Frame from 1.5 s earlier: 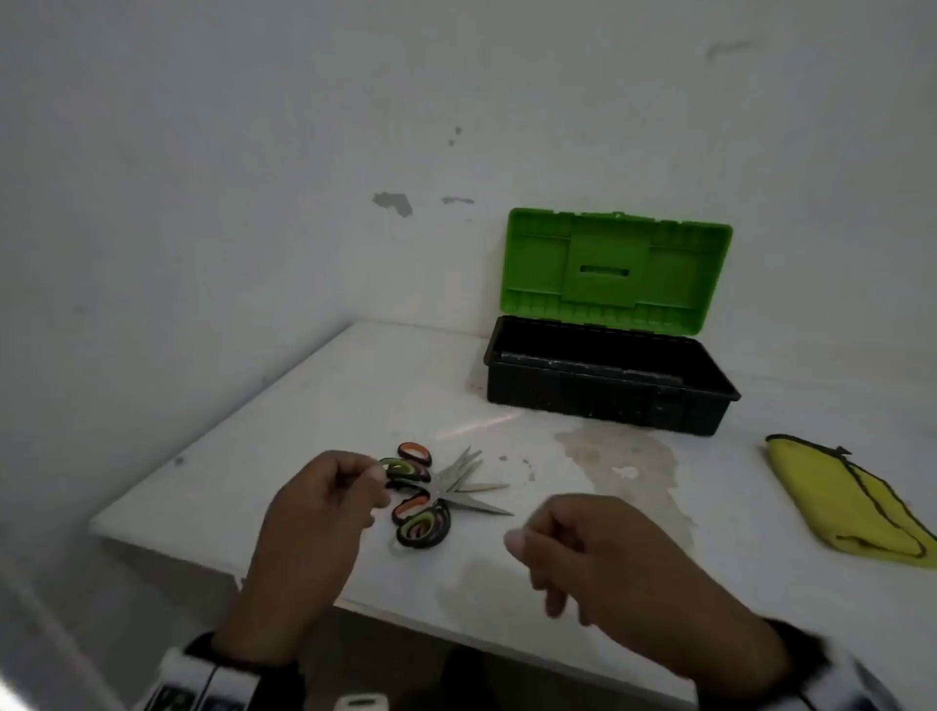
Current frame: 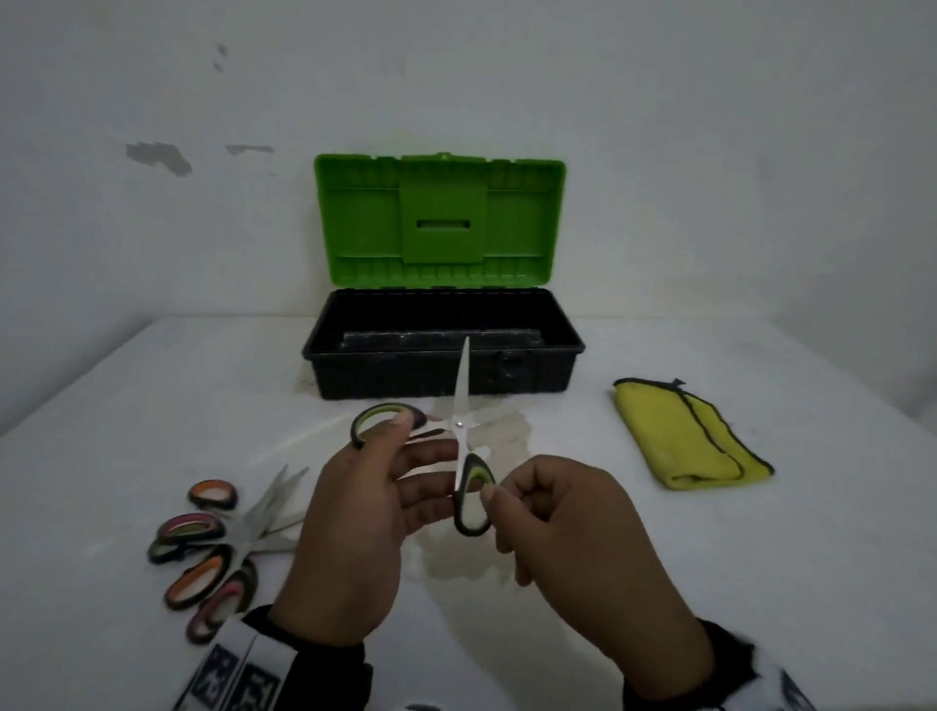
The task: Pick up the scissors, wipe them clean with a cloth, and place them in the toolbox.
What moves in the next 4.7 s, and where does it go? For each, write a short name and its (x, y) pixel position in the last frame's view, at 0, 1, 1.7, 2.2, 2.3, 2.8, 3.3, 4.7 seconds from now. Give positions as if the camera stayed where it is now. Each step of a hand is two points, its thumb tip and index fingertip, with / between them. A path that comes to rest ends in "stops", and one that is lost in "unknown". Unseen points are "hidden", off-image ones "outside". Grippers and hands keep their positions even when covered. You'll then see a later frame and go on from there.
green and black handled scissors: (460, 427) (561, 418) (503, 405) (493, 427) (495, 424) (497, 430) (496, 432) (488, 437)
yellow cloth with black trim: (688, 435) (679, 436) (588, 492) (548, 476) (549, 479) (540, 492) (547, 493) (584, 518)
left hand: (404, 415)/(438, 419) (508, 407)/(536, 415) (441, 403)/(469, 402) (421, 421)/(454, 421) (426, 426)/(461, 422) (429, 433)/(461, 429) (422, 432)/(456, 434) (412, 434)/(449, 440)
right hand: (482, 489)/(496, 524) (712, 439)/(732, 461) (583, 415)/(580, 393) (514, 433)/(515, 421) (518, 426)/(522, 426) (515, 429)/(518, 439) (535, 413)/(539, 426) (570, 399)/(577, 425)

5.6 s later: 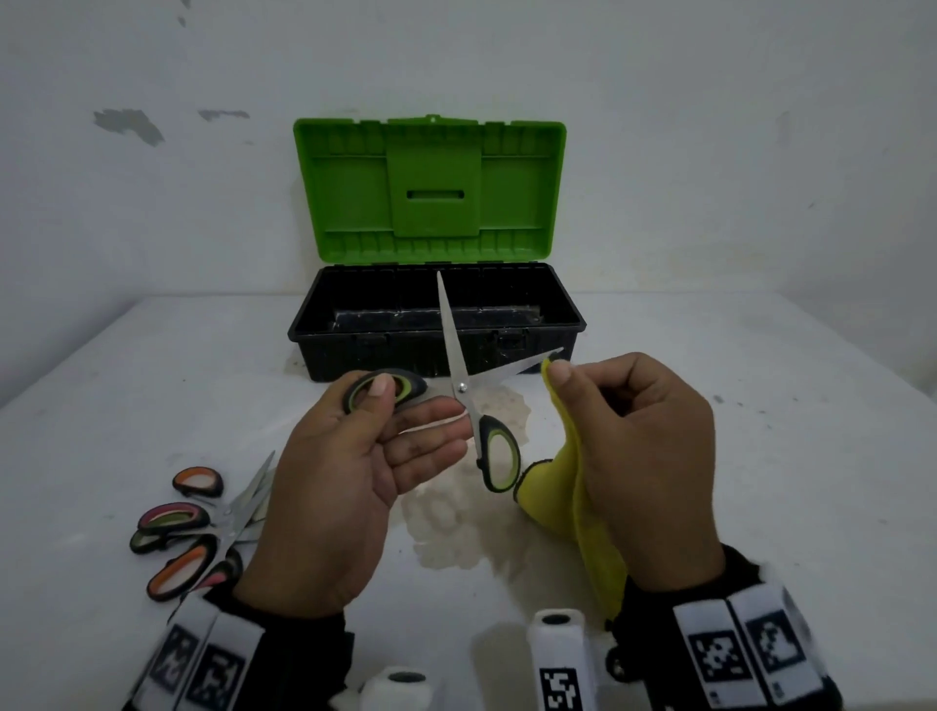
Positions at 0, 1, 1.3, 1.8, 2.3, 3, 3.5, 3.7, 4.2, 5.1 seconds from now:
yellow cloth with black trim: (568, 495) (546, 513) (545, 510) (540, 506) (531, 507) (534, 501) (542, 507) (527, 520) (527, 517) (547, 512)
left hand: (381, 379)/(418, 387) (390, 380)/(430, 385) (391, 371)/(425, 375) (380, 357)/(415, 364) (391, 358)/(418, 374) (387, 366)/(416, 376) (374, 371)/(407, 384) (379, 374)/(412, 388) (384, 373)/(415, 383) (388, 369)/(419, 383)
right hand: (558, 365)/(566, 388) (518, 374)/(526, 392) (517, 365)/(526, 386) (502, 350)/(514, 372) (508, 344)/(516, 369) (524, 349)/(529, 373) (526, 356)/(536, 377) (498, 375)/(511, 395) (510, 366)/(521, 386) (531, 362)/(544, 388)

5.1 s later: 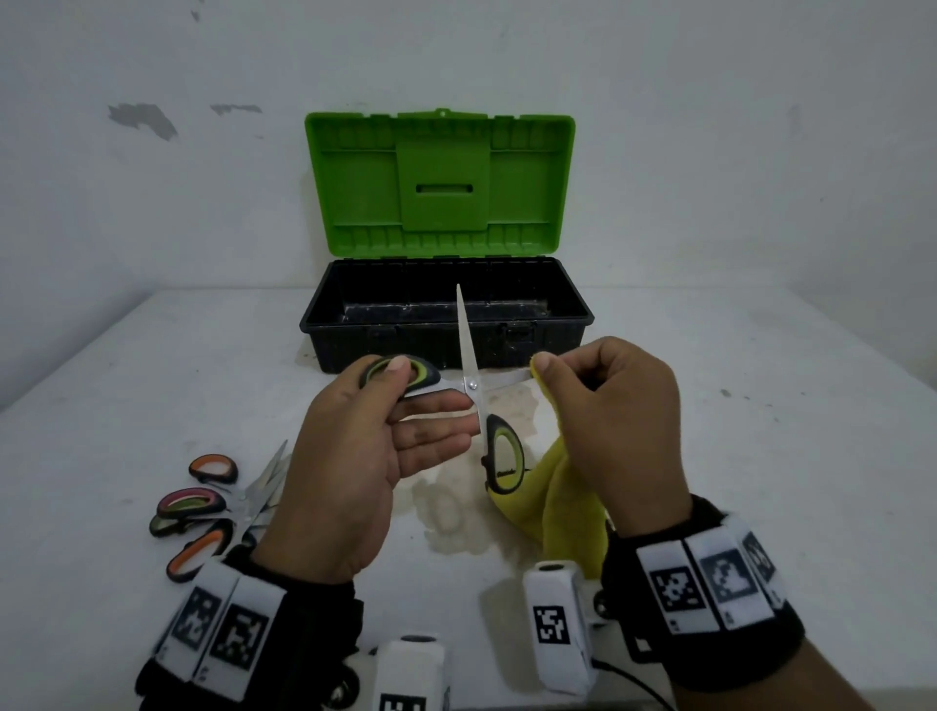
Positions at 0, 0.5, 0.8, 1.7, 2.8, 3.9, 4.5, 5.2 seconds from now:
green and black handled scissors: (471, 386) (454, 391) (460, 418) (464, 436) (460, 442) (467, 440) (462, 427) (466, 427)
yellow cloth with black trim: (556, 498) (583, 504) (576, 492) (550, 535) (560, 507) (545, 526) (530, 568) (536, 561)
left hand: (402, 357)/(432, 371) (388, 354)/(418, 370) (410, 355)/(437, 382) (427, 349)/(450, 392) (424, 353)/(444, 400) (452, 362)/(468, 392) (437, 348)/(461, 386) (446, 349)/(467, 382)
right hand: (542, 351)/(554, 378) (586, 362)/(599, 389) (561, 350)/(570, 366) (482, 406)/(492, 415) (513, 375)/(527, 392) (496, 382)/(508, 398) (469, 409)/(476, 428) (477, 413)/(486, 426)

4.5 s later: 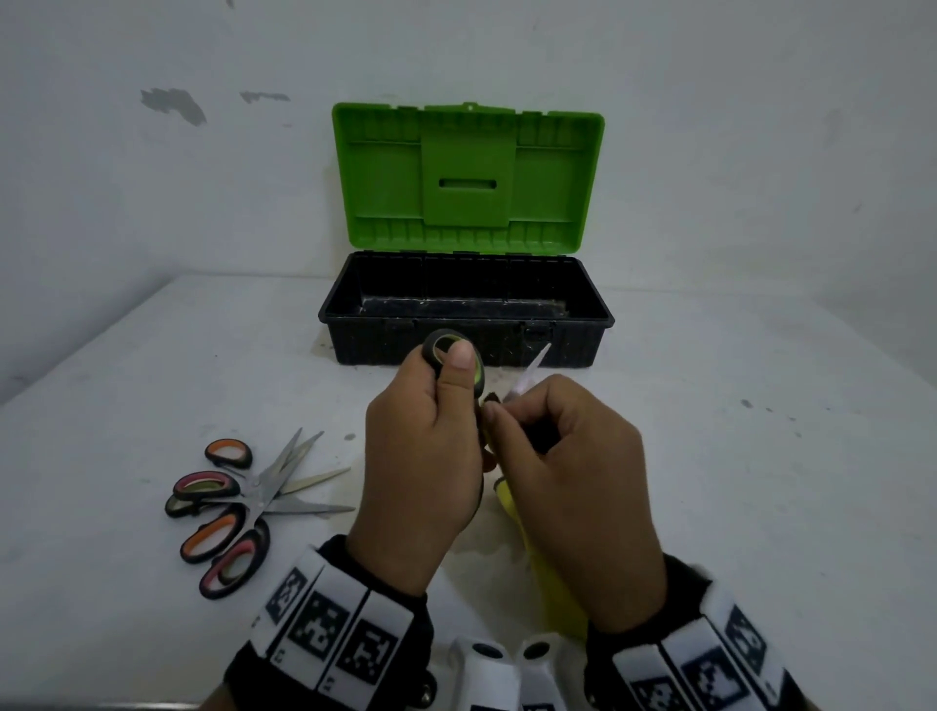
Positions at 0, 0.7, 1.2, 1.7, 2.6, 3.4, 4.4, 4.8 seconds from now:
green and black handled scissors: (482, 425) (487, 426) (484, 442) (485, 414) (458, 432) (460, 439) (458, 445) (457, 448)
yellow cloth with black trim: (545, 572) (551, 565) (564, 547) (566, 519) (556, 556) (560, 506) (564, 485) (565, 479)
left hand: (460, 344)/(483, 383) (469, 345)/(489, 380) (463, 360)/(480, 394) (494, 388)/(486, 410) (415, 343)/(450, 398) (433, 348)/(465, 405) (430, 361)/(464, 418) (434, 364)/(469, 420)
right hand: (489, 407)/(494, 427) (496, 412)/(505, 425) (521, 388)/(533, 407) (537, 369)/(546, 389) (467, 432)/(482, 433) (507, 384)/(527, 400) (528, 353)/(543, 375) (540, 343)/(559, 368)

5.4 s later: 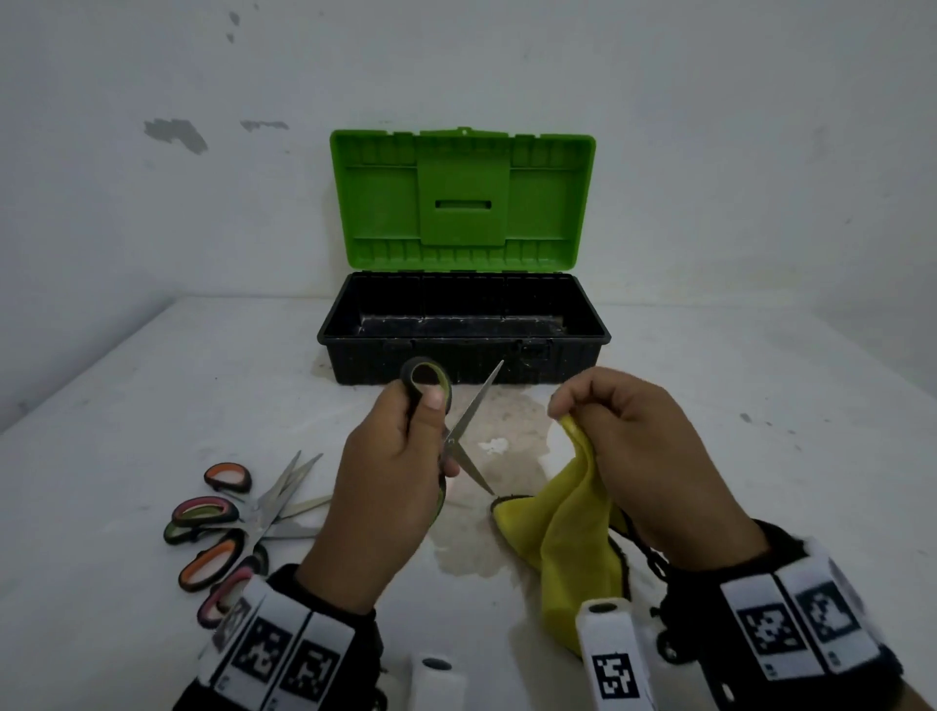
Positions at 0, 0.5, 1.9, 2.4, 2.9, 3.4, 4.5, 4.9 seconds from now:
green and black handled scissors: (451, 441) (510, 422) (478, 437) (484, 447) (491, 443) (495, 438) stops
yellow cloth with black trim: (568, 531) (547, 542) (591, 528) (565, 561) (570, 556) (576, 559) (557, 559) (559, 560)
left hand: (432, 386)/(450, 416) (495, 439)/(492, 412) (441, 443)/(457, 450) (463, 449)/(471, 455) (479, 445)/(475, 462) (481, 441)/(472, 458) (501, 436)/(491, 444) (502, 437)/(490, 445)
right hand: (583, 404)/(552, 417) (514, 376)/(494, 438) (618, 410)/(619, 389) (505, 448)/(514, 424) (526, 418)/(534, 424) (535, 412)/(544, 426) (514, 411)/(521, 421) (513, 413)/(521, 430)

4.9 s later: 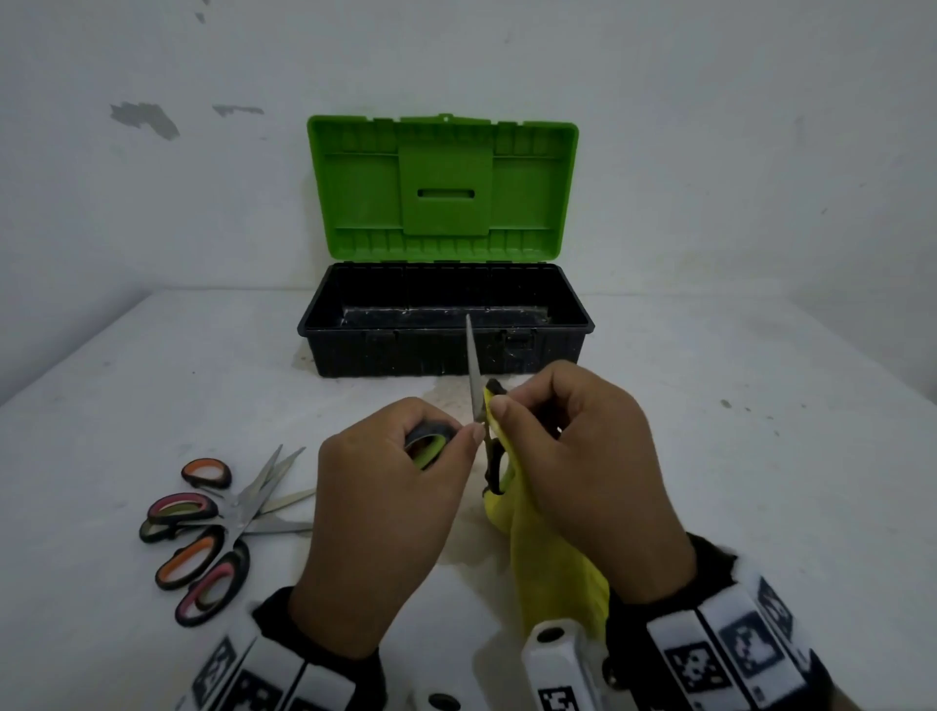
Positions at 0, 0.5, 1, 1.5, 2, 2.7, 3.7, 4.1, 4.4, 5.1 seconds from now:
green and black handled scissors: (483, 425) (476, 421) (473, 424) (483, 425) (490, 421) (466, 429) (433, 465) (454, 463) (456, 458) (468, 457)
yellow cloth with black trim: (542, 545) (556, 520) (571, 511) (561, 534) (540, 556) (593, 486) (563, 506) (540, 542) (538, 539) (545, 544)
left hand: (484, 424)/(472, 432) (473, 421)/(461, 432) (458, 431)/(441, 454) (471, 433)/(451, 439) (474, 432)/(466, 453) (458, 441)/(454, 465) (373, 376)/(407, 428) (396, 382)/(435, 422) (402, 403)/(442, 426) (429, 389)/(447, 406)
right hand: (495, 401)/(504, 417) (524, 378)/(533, 399) (561, 374)/(567, 380) (532, 397)/(535, 378) (508, 422)/(514, 416) (620, 339)/(621, 346) (552, 389)/(549, 389) (469, 446)/(464, 443) (471, 434)/(468, 431) (492, 431)/(488, 419)

